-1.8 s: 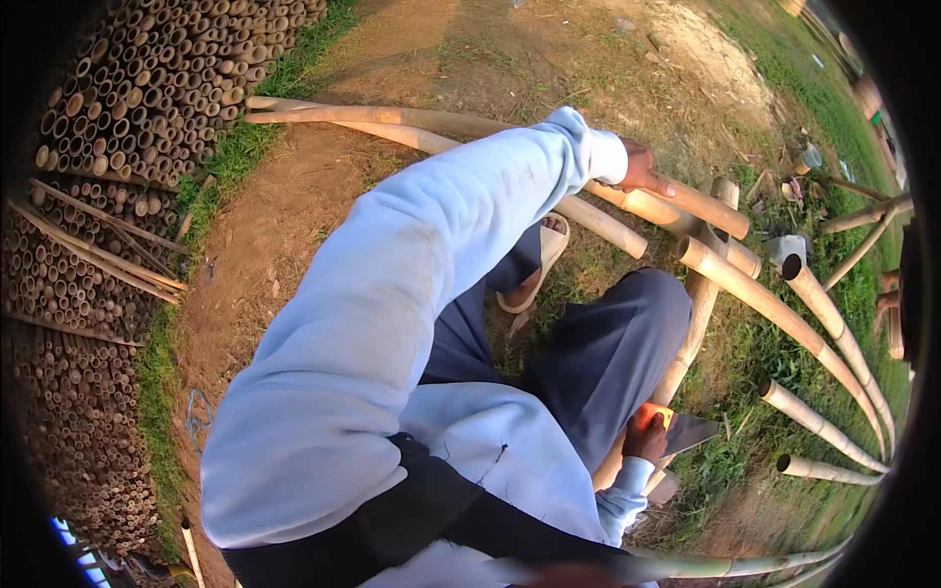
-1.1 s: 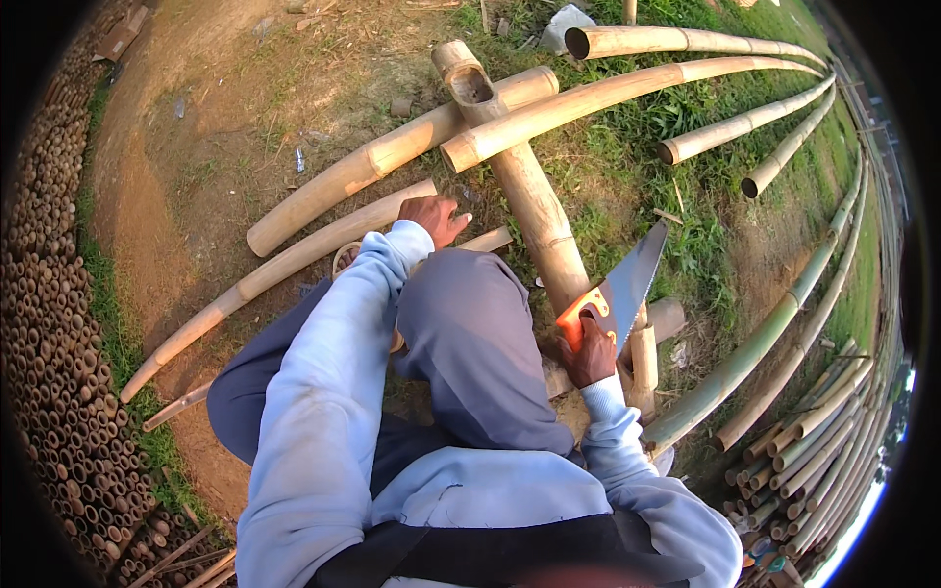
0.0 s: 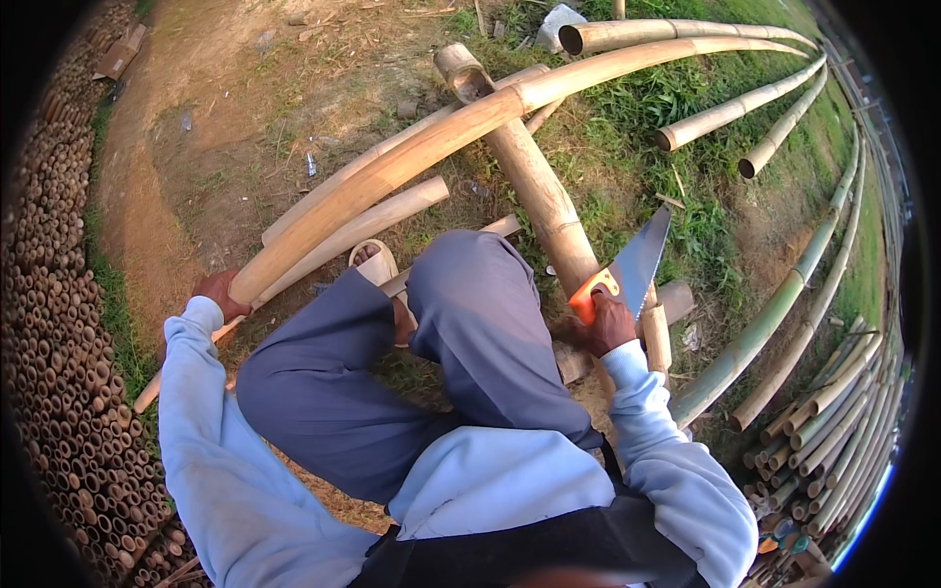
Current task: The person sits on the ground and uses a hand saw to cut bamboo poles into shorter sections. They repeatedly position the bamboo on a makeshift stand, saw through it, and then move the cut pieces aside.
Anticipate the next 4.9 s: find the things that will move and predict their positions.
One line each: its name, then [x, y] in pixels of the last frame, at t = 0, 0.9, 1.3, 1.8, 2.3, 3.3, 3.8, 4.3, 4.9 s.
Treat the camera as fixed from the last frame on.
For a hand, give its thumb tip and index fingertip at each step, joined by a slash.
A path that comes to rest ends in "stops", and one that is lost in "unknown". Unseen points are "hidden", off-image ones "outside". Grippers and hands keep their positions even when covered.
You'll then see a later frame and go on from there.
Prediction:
hand saw with orange handle: [623, 273] [613, 267] [604, 238] stops
long tan bamboo pole: [493, 112] [489, 134] [424, 167] [346, 219] [289, 255] [266, 284] stops
thin bamboo measuring strip: [493, 231] [493, 231] [493, 231] [493, 231] [279, 364] [265, 342] [249, 306] [248, 289] [246, 277]
left hand: [247, 315]/[240, 284] [463, 202]/[434, 168] [392, 232]/[379, 201] [236, 349]/[228, 319] [349, 256]/[316, 211] [239, 342]/[233, 358] [228, 317]/[226, 320] [223, 305]/[224, 306] [198, 316]/[204, 321]
right hand: [567, 324]/[594, 301] [597, 311]/[615, 286] [538, 256]/[527, 229] [486, 261]/[467, 232] [477, 258]/[473, 243] [453, 227]/[440, 224] [442, 189]/[416, 169] [444, 154]/[421, 131] [394, 171]/[370, 149]

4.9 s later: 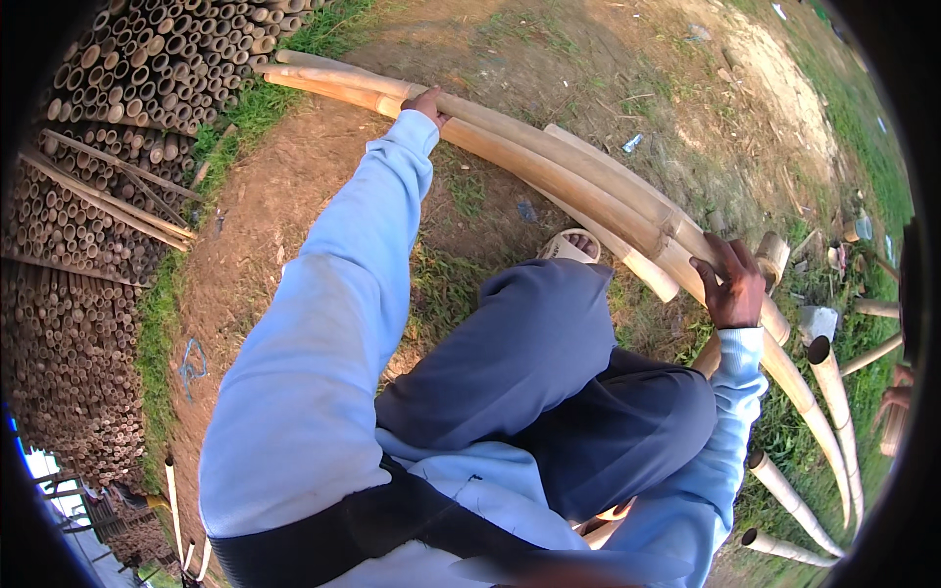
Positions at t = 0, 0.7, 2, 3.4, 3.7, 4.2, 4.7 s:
hand saw with orange handle: [700, 478] [700, 478] [700, 478] [700, 478] [700, 478] [679, 487] [660, 494]
long tan bamboo pole: [625, 223] [625, 223] [625, 223] [723, 296] [726, 287] [678, 252] [716, 293]
thin bamboo measuring strip: [529, 137] [532, 124] [536, 151] [628, 224] [624, 210] [556, 169] [567, 178]
left hand: [434, 85]/[429, 92] [436, 72]/[425, 81] [496, 116]/[486, 120] [559, 221]/[574, 188] [561, 201]/[610, 158] [636, 257]/[646, 229] [630, 248]/[645, 221]
right hand: [698, 266]/[711, 236] [708, 245]/[720, 218] [736, 315]/[752, 288] [664, 292]/[681, 253] [635, 259]/[653, 221] [644, 265]/[680, 223] [605, 496]/[638, 508]

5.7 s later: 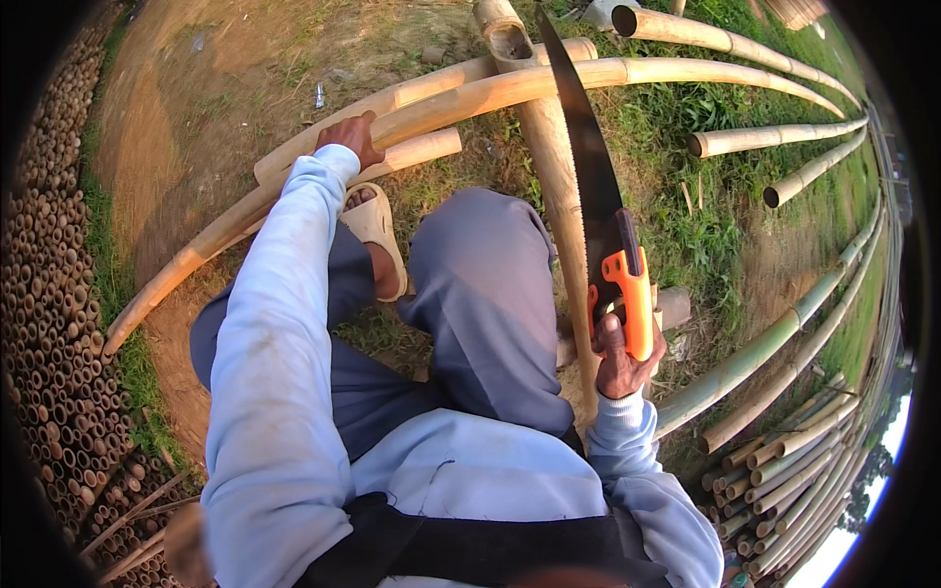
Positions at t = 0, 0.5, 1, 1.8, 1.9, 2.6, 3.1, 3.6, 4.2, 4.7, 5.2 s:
hand saw with orange handle: [606, 213] [522, 200] [529, 241] [509, 177] [534, 240] [512, 178] [515, 183] [515, 185] [491, 132] [492, 131] [492, 139]
long tan bamboo pole: [463, 101] [452, 107] [450, 110] [450, 109] [450, 110] [454, 109] [451, 110] [453, 109] [450, 108] [440, 107] [453, 106]
thin bamboo measuring strip: [272, 191] [274, 184] [272, 189] [267, 190] [270, 184] [273, 185] [272, 185] [273, 185] [270, 188] [258, 223] [258, 223]
left hand: [378, 154]/[369, 121] [380, 155]/[372, 122] [383, 156]/[374, 122] [383, 157]/[376, 121] [385, 159]/[377, 123] [388, 160]/[378, 126] [387, 158]/[378, 126] [385, 157]/[375, 125] [382, 156]/[373, 122] [398, 160]/[390, 111] [410, 136]/[400, 110]
right hand: [603, 315]/[610, 310] [532, 291]/[539, 279] [535, 320]/[541, 314] [520, 257]/[529, 268] [546, 320]/[546, 320] [523, 260]/[530, 265] [526, 261]/[531, 267] [527, 261]/[532, 268] [513, 211]/[517, 214] [501, 207]/[511, 205] [502, 222]/[509, 227]

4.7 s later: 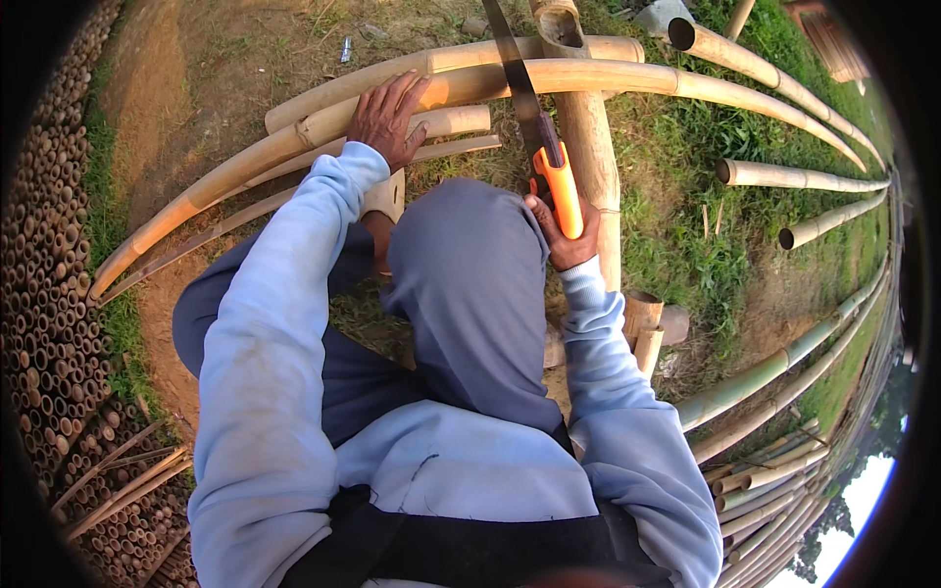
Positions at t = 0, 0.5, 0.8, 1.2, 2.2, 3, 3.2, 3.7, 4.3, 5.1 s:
hand saw with orange handle: [531, 118] [529, 126] [552, 226] [551, 228] [548, 230] [550, 239] [519, 102] [521, 109] [540, 208] [533, 122]
left hand: [423, 130]/[424, 77] [438, 106]/[433, 77] [441, 108]/[435, 75] [437, 105]/[430, 76] [436, 104]/[427, 73] [438, 103]/[430, 70] [431, 100]/[428, 64] [436, 100]/[429, 65] [433, 98]/[427, 65] [440, 104]/[433, 65]
right hand: [528, 199]/[537, 198] [526, 215]/[532, 221] [552, 311]/[552, 302] [549, 321]/[552, 301] [546, 313]/[551, 319] [547, 309]/[550, 298] [527, 187]/[530, 192] [530, 196]/[532, 199] [542, 290]/[545, 275] [538, 209]/[543, 207]

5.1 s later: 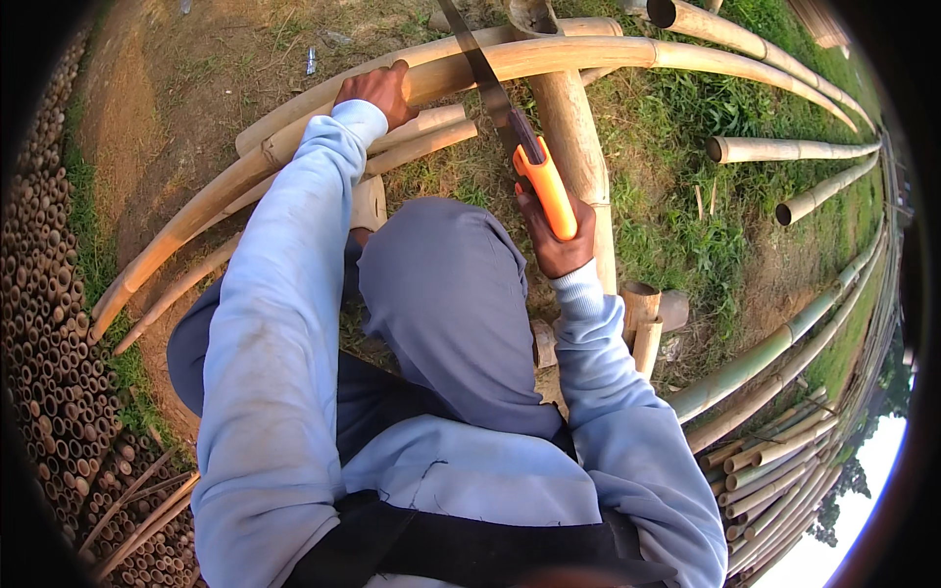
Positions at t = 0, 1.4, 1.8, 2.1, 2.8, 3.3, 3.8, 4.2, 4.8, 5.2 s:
hand saw with orange handle: [509, 121] [507, 143] [536, 235] [511, 158] [537, 245] [540, 258] [537, 247] [506, 152] [536, 235] [494, 109]
right hand: [522, 213]/[528, 209] [521, 227]/[526, 225] [543, 310]/[548, 296] [523, 250]/[530, 246] [545, 330]/[549, 304] [545, 335]/[548, 322] [543, 330]/[547, 313] [523, 245]/[528, 241] [540, 308]/[544, 291] [510, 205]/[514, 204]

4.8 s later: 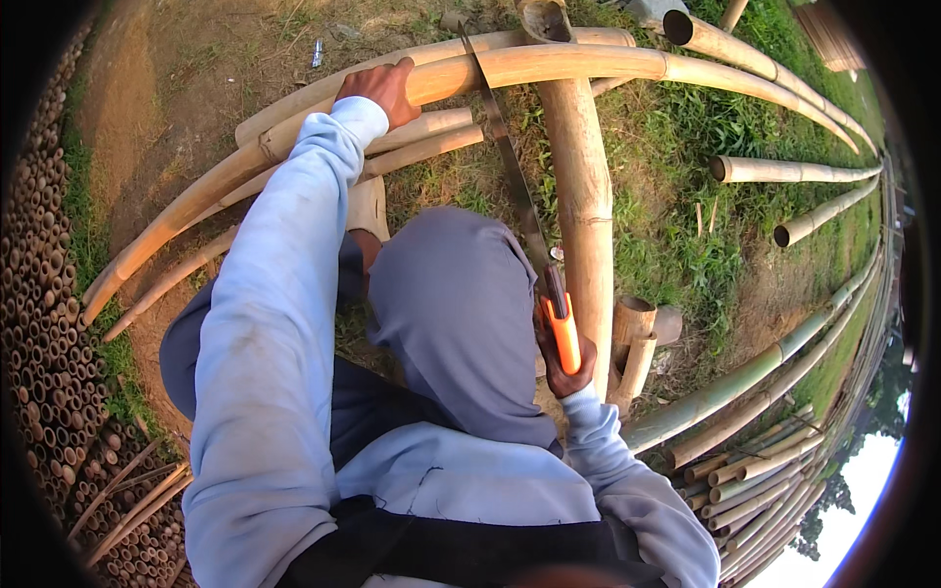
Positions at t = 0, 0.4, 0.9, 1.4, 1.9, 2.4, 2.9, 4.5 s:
hand saw with orange handle: [538, 247] [504, 117] [498, 97] [503, 115] [505, 125] [512, 158] [528, 211] [534, 258]
right hand: [538, 321]/[543, 303] [514, 216]/[518, 215] [509, 189]/[515, 190] [511, 205]/[519, 208] [520, 216]/[527, 217] [521, 247]/[526, 248] [529, 289]/[533, 273] [534, 323]/[539, 306]

